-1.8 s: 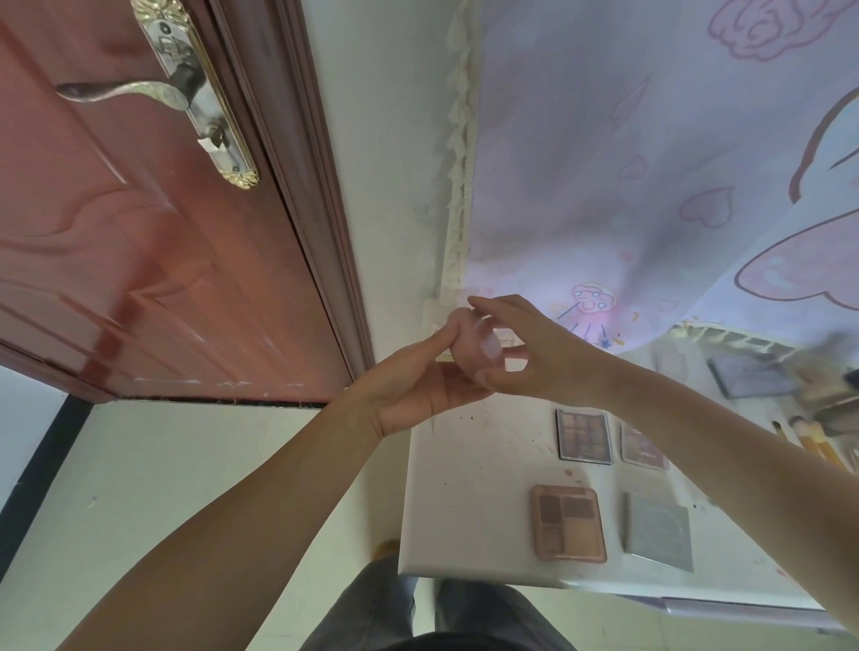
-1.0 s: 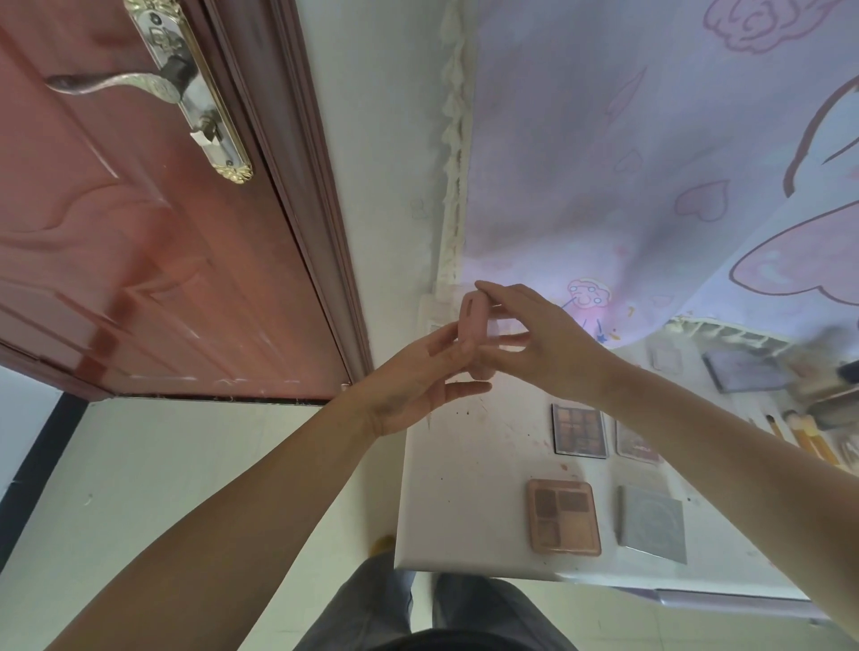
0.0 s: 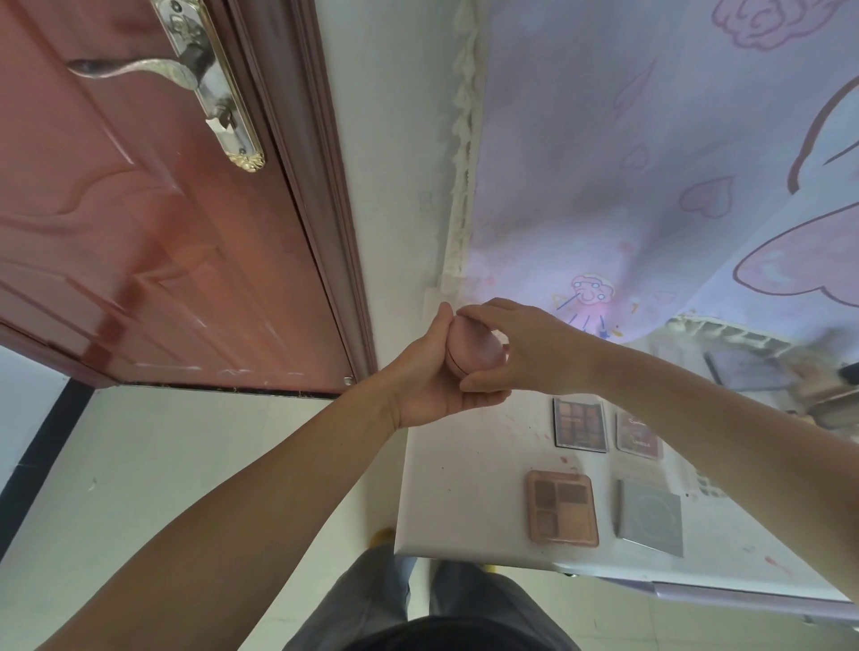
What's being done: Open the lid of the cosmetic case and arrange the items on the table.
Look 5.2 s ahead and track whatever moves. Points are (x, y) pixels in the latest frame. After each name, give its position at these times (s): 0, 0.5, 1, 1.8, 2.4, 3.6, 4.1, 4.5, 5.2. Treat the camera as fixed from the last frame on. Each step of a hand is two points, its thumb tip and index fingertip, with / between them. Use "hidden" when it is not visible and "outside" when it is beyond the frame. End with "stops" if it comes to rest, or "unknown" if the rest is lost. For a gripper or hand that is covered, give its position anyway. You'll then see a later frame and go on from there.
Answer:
pink round powder compact with mirror: (474, 346) (471, 355) (477, 354) (482, 354) (487, 360) (476, 354) (485, 340) (491, 325) (475, 319)
left hand: (450, 304)/(506, 330) (472, 315)/(509, 355) (475, 317)/(504, 349) (476, 317)/(495, 341) (488, 325)/(504, 343) (491, 342)/(503, 340) (471, 303)/(512, 332) (484, 311)/(510, 320) (453, 279)/(505, 331)
right hand: (454, 381)/(447, 312) (461, 365)/(451, 334) (468, 369)/(447, 332) (474, 352)/(448, 347) (484, 361)/(463, 342) (487, 370)/(470, 357) (482, 368)/(456, 307) (491, 354)/(462, 298) (488, 354)/(463, 268)

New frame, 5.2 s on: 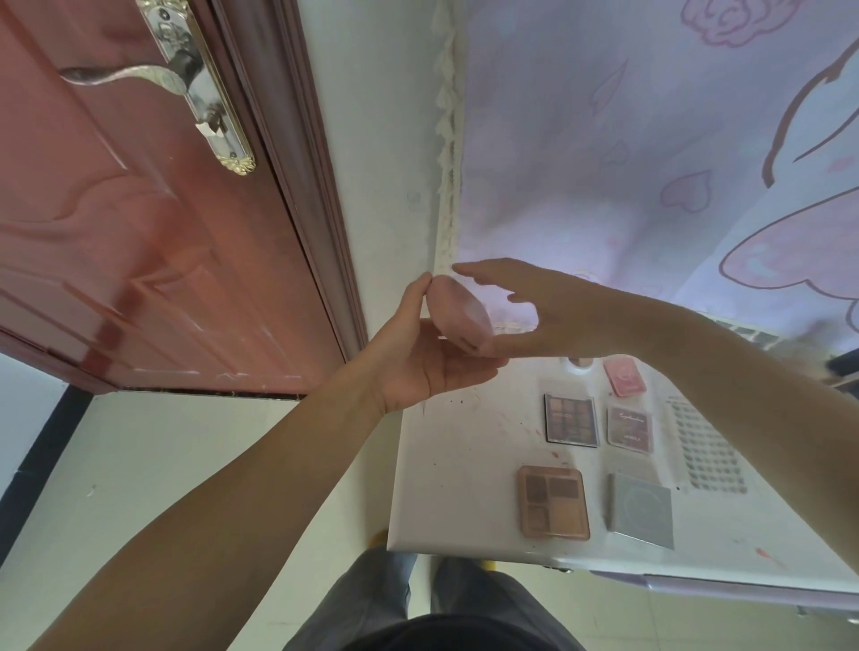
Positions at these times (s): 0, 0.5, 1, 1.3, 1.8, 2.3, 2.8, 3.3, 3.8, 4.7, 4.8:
pink round powder compact with mirror: (459, 314) (467, 326) (461, 354) (476, 380) (495, 336) (496, 321) stops
small round concealer pot: (578, 364) (578, 364) (578, 364) (578, 364) (578, 364) (578, 358) (558, 352) (502, 369) (511, 381) (545, 354) (545, 354)
round clear lid with black lettering: hidden hidden (578, 353) (578, 353) (578, 353) (580, 351) (563, 347) (510, 365) (523, 373) (569, 353) (570, 351)
left hand: (438, 275)/(491, 326) (471, 289)/(504, 322) (436, 332)/(482, 364) (450, 381)/(464, 384) (480, 368)/(487, 361) (501, 377)/(507, 377) (558, 353)/(568, 357) (495, 353)/(518, 367) (518, 356)/(526, 386) (543, 366)/(534, 336) (543, 365)/(531, 335)
right hand: (470, 346)/(446, 264) (470, 350)/(448, 322) (488, 296)/(485, 318) (487, 322)/(493, 344) (503, 292)/(504, 302) (567, 322)/(561, 319) (547, 353)/(550, 336) (502, 376)/(487, 344) (521, 389)/(514, 354) (568, 359)/(574, 326) (569, 359)/(576, 319)

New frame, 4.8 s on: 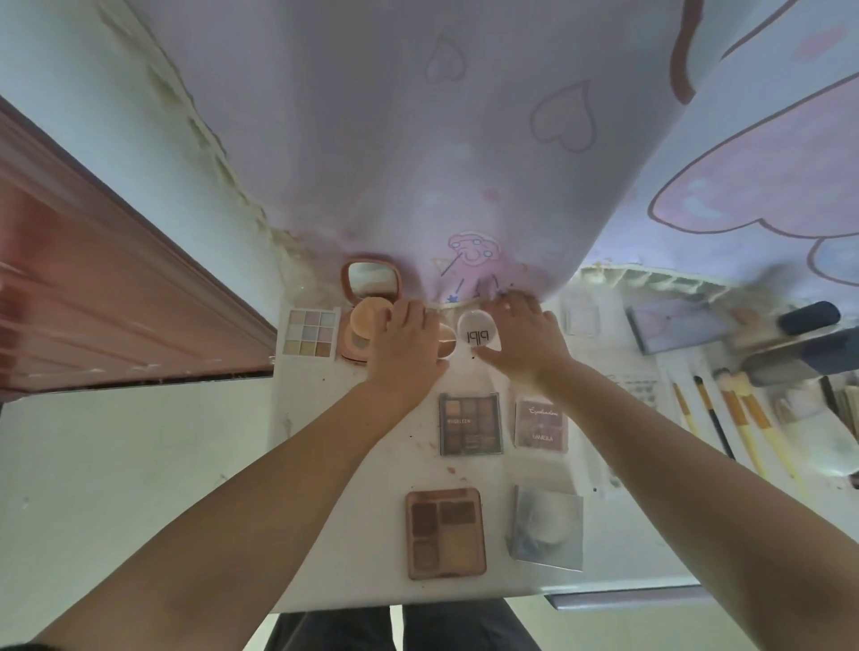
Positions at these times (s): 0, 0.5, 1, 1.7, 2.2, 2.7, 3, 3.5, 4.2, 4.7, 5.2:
black nine-pan eyeshadow palette: (470, 424) (459, 423) (359, 403) (309, 417) (310, 409) stops
brown four-pan contour palette: (446, 533) (446, 533) (446, 533) (446, 533) (446, 533) (427, 533) (405, 518) (396, 476) (373, 419) stops
silver square mirrored compact: (546, 526) (546, 526) (546, 526) (546, 526) (546, 526) (546, 526) (546, 526) (546, 526) (546, 526) (546, 526) (510, 511)
left hand: (444, 353)/(428, 316) (430, 429)/(435, 410) (325, 390)/(382, 396) (266, 420)/(283, 404) (255, 424)/(270, 402) (395, 511)/(415, 505) (368, 487)/(398, 490) (364, 473)/(382, 461) (344, 453)/(350, 446) (453, 499)/(465, 491) (492, 500)/(513, 514)
right hand: (474, 343)/(484, 288) (461, 458)/(456, 408) (345, 450)/(348, 393) (290, 345)/(297, 358) (323, 334)/(320, 316) (438, 571)/(425, 508) (407, 561)/(404, 481) (400, 379)/(395, 392) (371, 336)/(359, 323) (505, 459)/(496, 446) (498, 539)/(510, 507)

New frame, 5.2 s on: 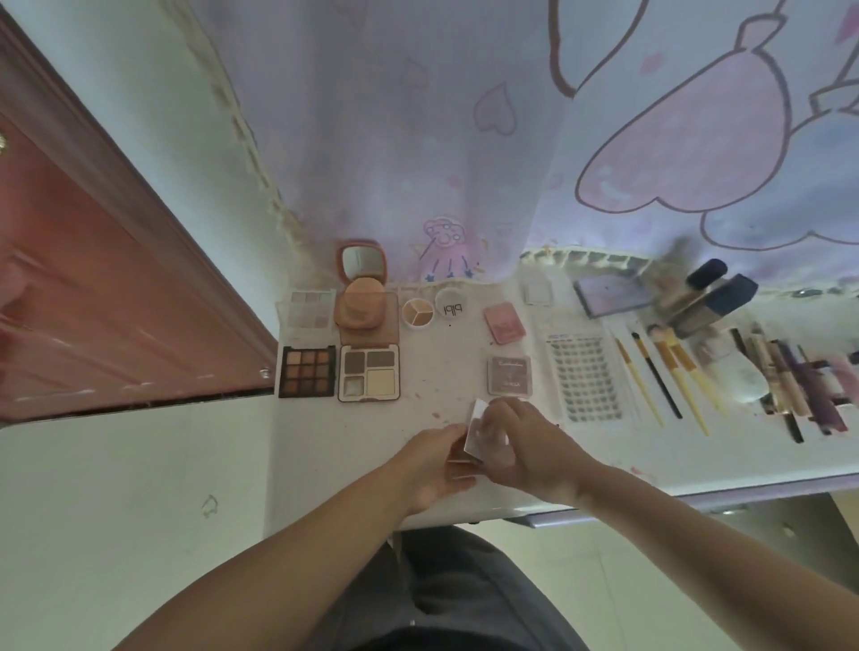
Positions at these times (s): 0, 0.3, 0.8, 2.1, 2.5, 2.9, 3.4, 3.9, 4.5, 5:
silver square mirrored compact: (486, 434) (411, 413) (305, 440) (300, 448) stops
small mauve four-pan eyeshadow palette: (509, 376) (509, 376) (509, 376) (509, 376) (509, 376) (505, 374) (481, 373) (408, 428) (368, 453) (363, 450)
left hand: (470, 427)/(489, 440) (400, 399)/(433, 409) (307, 436)/(352, 436) (259, 472)/(283, 480) (269, 453)/(277, 426) (475, 398)/(481, 383) (462, 371)/(491, 377) (398, 418)/(423, 419) (353, 475)/(375, 472) (378, 472)/(397, 478)
right hand: (476, 453)/(485, 429) (397, 452)/(397, 414) (293, 484)/(297, 436) (274, 380)/(283, 400) (327, 362)/(326, 365) (509, 395)/(505, 360) (479, 396)/(474, 366) (419, 435)/(401, 409) (364, 378)/(372, 397) (379, 365)/(399, 379)

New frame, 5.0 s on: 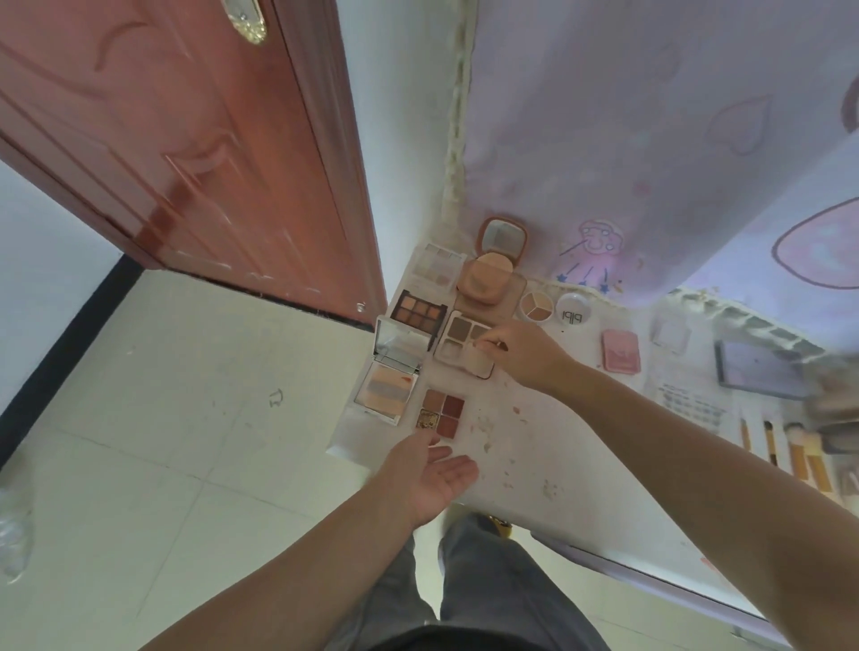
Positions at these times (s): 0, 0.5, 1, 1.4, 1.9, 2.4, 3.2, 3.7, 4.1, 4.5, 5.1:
small pink blush case: (620, 350) (615, 352) (606, 358) (554, 383) (522, 354) stops
small clear case of white powder: (670, 332) (670, 332) (670, 332) hidden hidden hidden (638, 368) (569, 386) (561, 368) stops
false eyelash tray: (693, 405) (693, 405) (693, 405) (693, 405) (693, 405) (693, 405) (693, 405) (693, 405) (693, 405) (693, 405) (698, 424)
left hand: (447, 437)/(460, 450) (595, 359)/(609, 357) (604, 347)/(623, 367) (546, 369)/(567, 388) (509, 372)/(516, 369) (568, 389)/(576, 387) (612, 360)/(630, 365) (564, 380)/(577, 378) (545, 387)/(558, 386) (590, 402)/(599, 400) (703, 473)/(635, 398)
right hand: (484, 342)/(495, 362) (618, 367)/(615, 334) (601, 376)/(603, 350) (587, 338)/(575, 346) (539, 304)/(538, 321) (648, 309)/(638, 314) (643, 359)/(644, 353) (584, 351)/(582, 357) (568, 327)/(565, 332) (657, 325)/(648, 332) (720, 424)/(704, 402)

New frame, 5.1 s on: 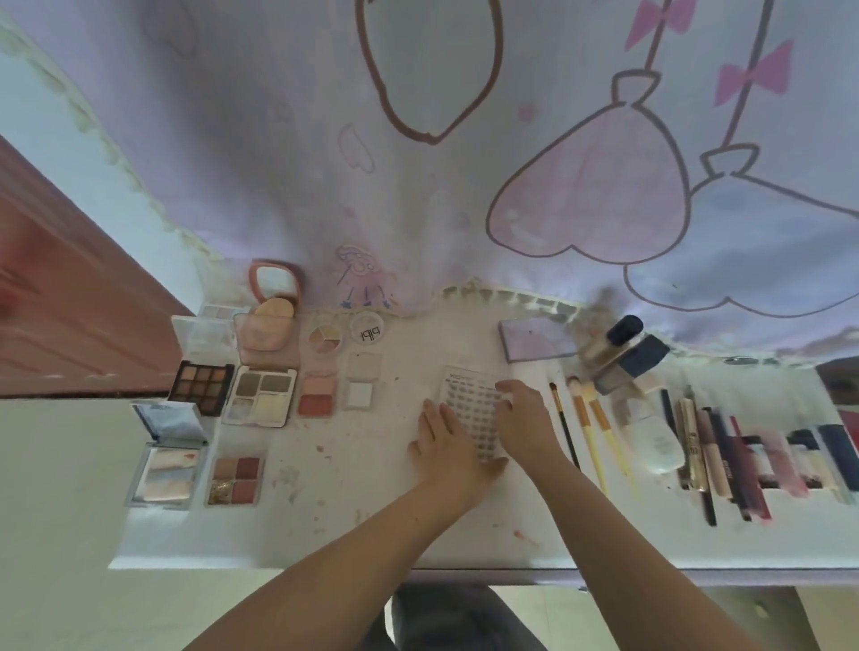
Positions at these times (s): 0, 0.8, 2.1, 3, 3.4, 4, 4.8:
false eyelash tray: (472, 408) (443, 423) (328, 486) (326, 466) stops
clear plastic eyelash tray cover: (472, 408) (433, 418) (211, 495) (231, 477) (238, 471) stops
lavender rectangular powder compact: (538, 338) (538, 338) (538, 338) (538, 338) (518, 338) (477, 341) (449, 360)
left hand: (502, 450)/(436, 397) (453, 436)/(434, 385) (202, 497)/(228, 475) (255, 435)/(272, 401) (495, 362)/(487, 343) (456, 322)/(495, 334) (418, 372)/(448, 371)
right hand: (506, 400)/(496, 382) (428, 404)/(414, 389) (377, 476)/(367, 471) (436, 429)/(433, 419) (538, 345)/(523, 328) (470, 357)/(470, 324) (444, 308)/(448, 322)

